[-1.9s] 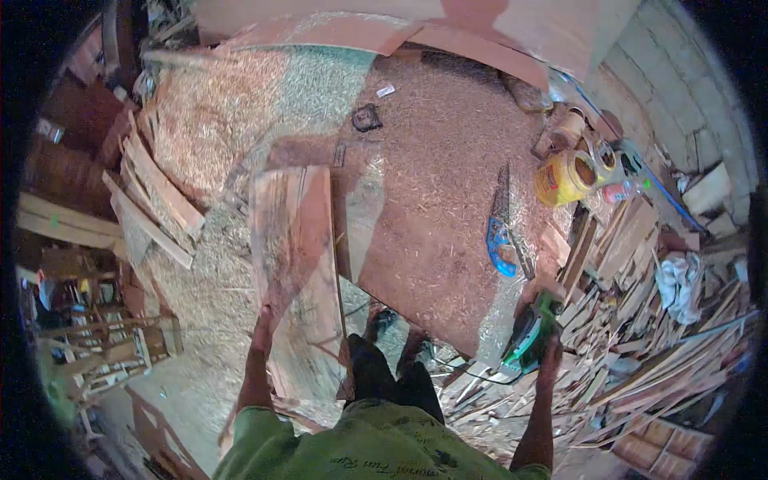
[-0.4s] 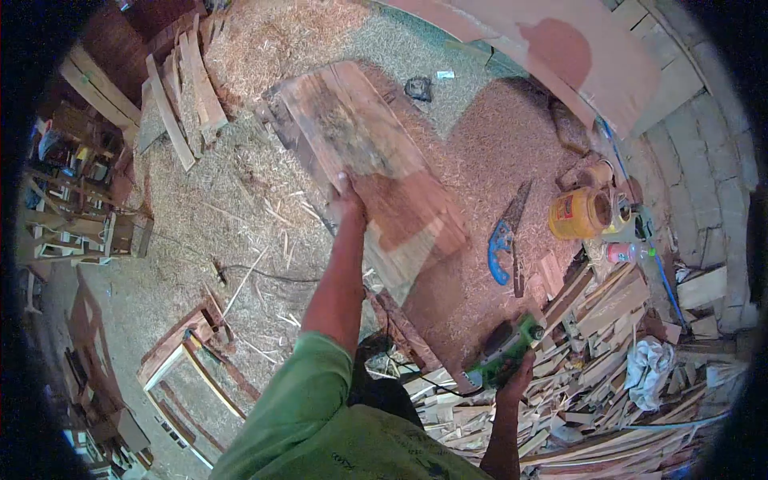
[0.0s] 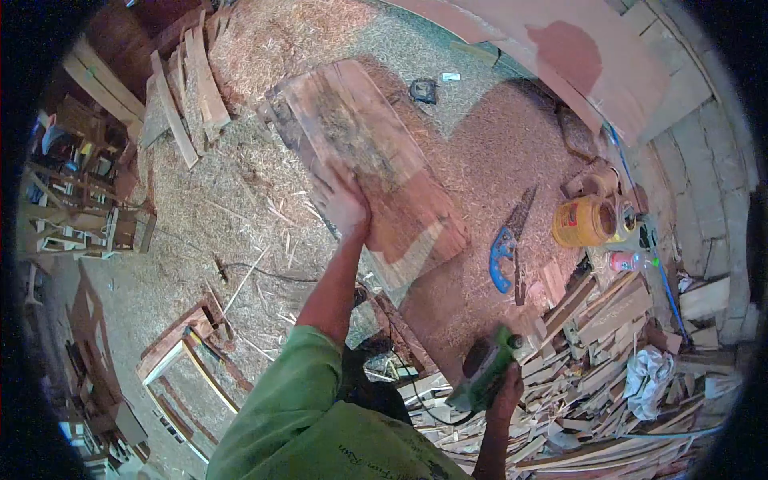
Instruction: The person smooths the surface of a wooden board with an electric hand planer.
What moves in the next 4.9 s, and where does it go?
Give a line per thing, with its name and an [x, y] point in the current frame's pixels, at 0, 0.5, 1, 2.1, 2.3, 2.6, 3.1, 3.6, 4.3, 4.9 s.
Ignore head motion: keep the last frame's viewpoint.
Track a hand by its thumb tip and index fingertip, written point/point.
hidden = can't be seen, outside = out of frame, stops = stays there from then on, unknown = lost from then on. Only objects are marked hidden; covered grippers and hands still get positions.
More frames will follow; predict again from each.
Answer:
left hand: [355, 173]/[327, 165] [335, 95]/[306, 73] [327, 101]/[292, 85] [291, 108]/[273, 116] [310, 242]/[298, 219] [269, 398]/[257, 381] [273, 402]/[260, 388] [236, 380]/[227, 369] [216, 343]/[214, 330] [255, 369]/[250, 355]
right hand: [514, 366]/[507, 359] [490, 367]/[487, 365] [487, 370]/[485, 369] [429, 304]/[426, 298] [416, 408]/[414, 402] [429, 441]/[423, 440] [436, 393]/[432, 392] [377, 369]/[377, 371] [361, 452]/[362, 451] [421, 423]/[419, 423]

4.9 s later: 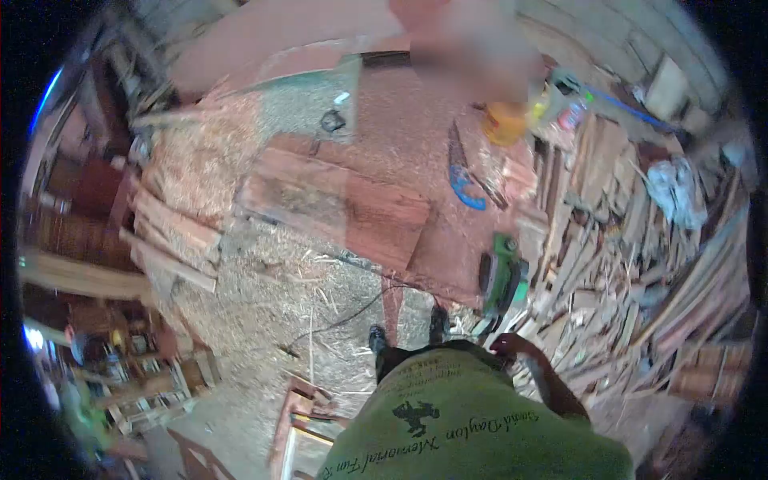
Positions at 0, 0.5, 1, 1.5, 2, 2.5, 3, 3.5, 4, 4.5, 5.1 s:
wide wooden board: [336, 204] [336, 204] [336, 204] [334, 206] [324, 199] [318, 198] [307, 198] [294, 201] [300, 213] [323, 208] [299, 199]
green electric hand planer: [503, 276] [500, 274] [497, 276] [422, 269] [400, 259] [343, 229] [288, 208] [249, 195] [287, 211] [421, 263] [357, 235]
left hand: [350, 388]/[342, 382] [407, 415]/[398, 412] [343, 313]/[320, 301] [316, 211]/[297, 201] [315, 208]/[292, 197] [309, 183]/[302, 189] [332, 253]/[326, 250] [363, 248]/[345, 253] [329, 263]/[327, 262] [316, 227]/[305, 230] [289, 242]/[310, 232]
right hand: [495, 344]/[495, 347] [503, 277]/[508, 264] [495, 259]/[494, 260] [419, 280]/[430, 270] [392, 269]/[406, 258] [325, 237]/[340, 229] [261, 204]/[277, 197] [216, 189]/[234, 192] [255, 206]/[272, 200] [417, 276]/[429, 263] [340, 242]/[357, 232]

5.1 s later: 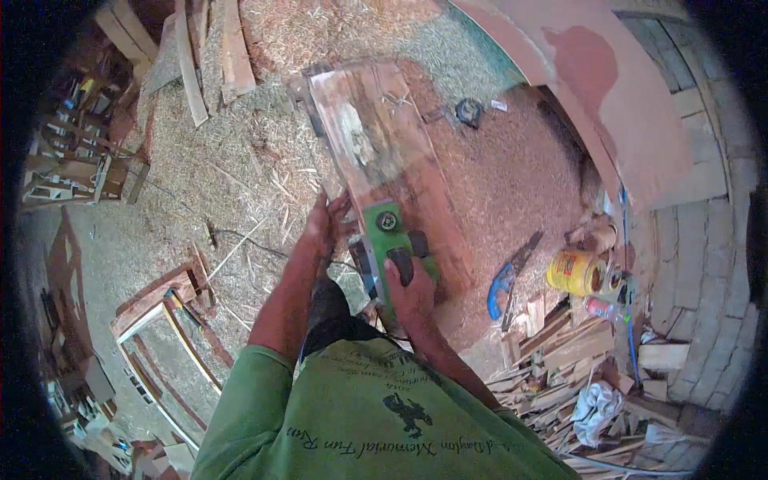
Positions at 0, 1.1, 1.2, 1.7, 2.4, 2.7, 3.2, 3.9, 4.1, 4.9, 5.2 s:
wide wooden board: [390, 174] [372, 168] [368, 166] [383, 178] [395, 181] [391, 164] [376, 172] [395, 183] [397, 188] [384, 176] [378, 172]
green electric hand planer: [394, 250] [321, 91] [318, 83] [382, 221] [424, 282] [399, 208] [355, 91] [425, 305] [430, 324] [371, 139] [353, 86]
left hand: [325, 187]/[350, 193] [322, 194]/[353, 201] [321, 191]/[352, 200] [333, 183]/[348, 187] [364, 198]/[349, 181] [350, 188]/[349, 188] [356, 197]/[348, 188] [357, 188]/[348, 181] [359, 188]/[347, 180] [334, 180]/[348, 190] [333, 185]/[351, 187]
right hand: [386, 264]/[405, 262] [310, 59]/[326, 78] [307, 49]/[322, 69] [378, 214]/[392, 203] [425, 294]/[436, 288] [397, 198]/[406, 201] [348, 52]/[357, 80] [426, 319]/[437, 311] [428, 344]/[437, 337] [361, 122]/[373, 123] [343, 52]/[353, 70]

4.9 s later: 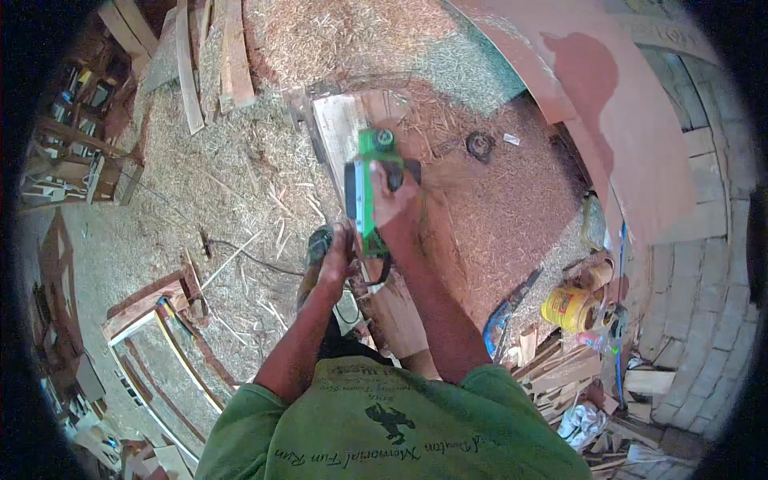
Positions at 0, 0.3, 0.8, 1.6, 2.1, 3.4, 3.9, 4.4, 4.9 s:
wide wooden board: [390, 216] [384, 213] [377, 197] [376, 212] [386, 212] [397, 223] stops
green electric hand planer: [382, 190] [363, 120] [399, 262] [415, 326] [391, 221] [425, 367] [392, 373] [363, 323] [365, 326]
left hand: [338, 225]/[351, 229] [336, 227]/[354, 224] [353, 187]/[322, 161] [365, 200]/[350, 160] [346, 137]/[334, 135] [427, 378]/[419, 350] [402, 363]/[388, 328] [380, 292]/[377, 272] [384, 293]/[379, 273]
right hand: [372, 171]/[384, 169] [355, 80]/[364, 100] [388, 258]/[410, 244] [393, 352]/[411, 344] [361, 220]/[384, 227] [457, 356]/[430, 342] outside outside [417, 404]/[424, 395]

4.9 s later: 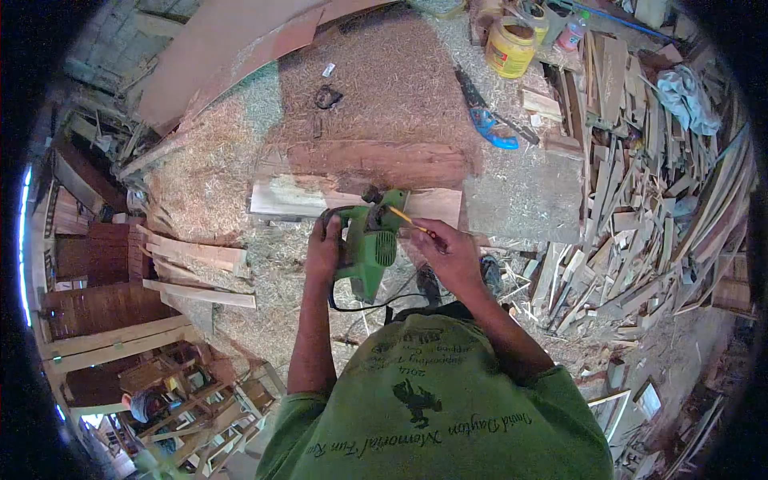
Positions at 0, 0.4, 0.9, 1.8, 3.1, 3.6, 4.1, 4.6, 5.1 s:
green electric hand planer: [370, 242] [370, 242] [369, 237] [373, 234] [392, 255] [382, 198] [377, 199] [484, 198] [481, 195]
yellow pencil: [410, 221] [392, 214] [396, 215] [408, 224] hidden hidden hidden hidden hidden
left hand: [337, 217]/[337, 214] [340, 218]/[337, 213] [340, 214]/[338, 210] [357, 206]/[350, 192] [386, 259]/[373, 222] [403, 199]/[368, 189] [313, 188]/[292, 182] [467, 231]/[458, 211] [423, 245]/[412, 245]
right hand: [421, 237]/[420, 226] [397, 222]/[399, 215] [404, 217]/[406, 216] [426, 224]/[419, 225] [663, 468]/[681, 451] [597, 275]/[530, 153] [376, 206]/[383, 205] [490, 190]/[496, 189] [490, 201]/[494, 187]

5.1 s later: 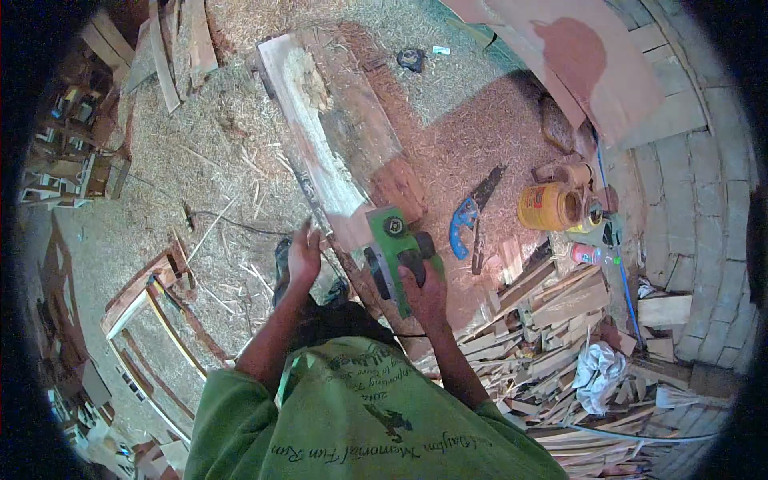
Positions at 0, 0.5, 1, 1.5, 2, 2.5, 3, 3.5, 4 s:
wide wooden board: [346, 138] [337, 123] [318, 107] [318, 106] [335, 121] [331, 118] [325, 114] [321, 112] [335, 126]
green electric hand planer: [401, 258] [383, 201] [336, 95] [303, 35] [363, 167] [370, 184] [318, 84] [291, 38] [389, 239]
left hand: [316, 231]/[309, 220] [298, 154]/[307, 154] [300, 151]/[299, 150] [303, 157]/[300, 157] [301, 155]/[309, 153] [300, 156]/[305, 156] [303, 157]/[309, 162] [299, 153]/[299, 153] [302, 158]/[304, 159]
right hand: [401, 270]/[415, 265] [379, 216]/[394, 218] [327, 85]/[341, 92] [292, 10]/[309, 23] [359, 169]/[378, 163] [366, 199]/[385, 198] [310, 69]/[322, 68] [282, 12]/[295, 30] [386, 256]/[403, 249]

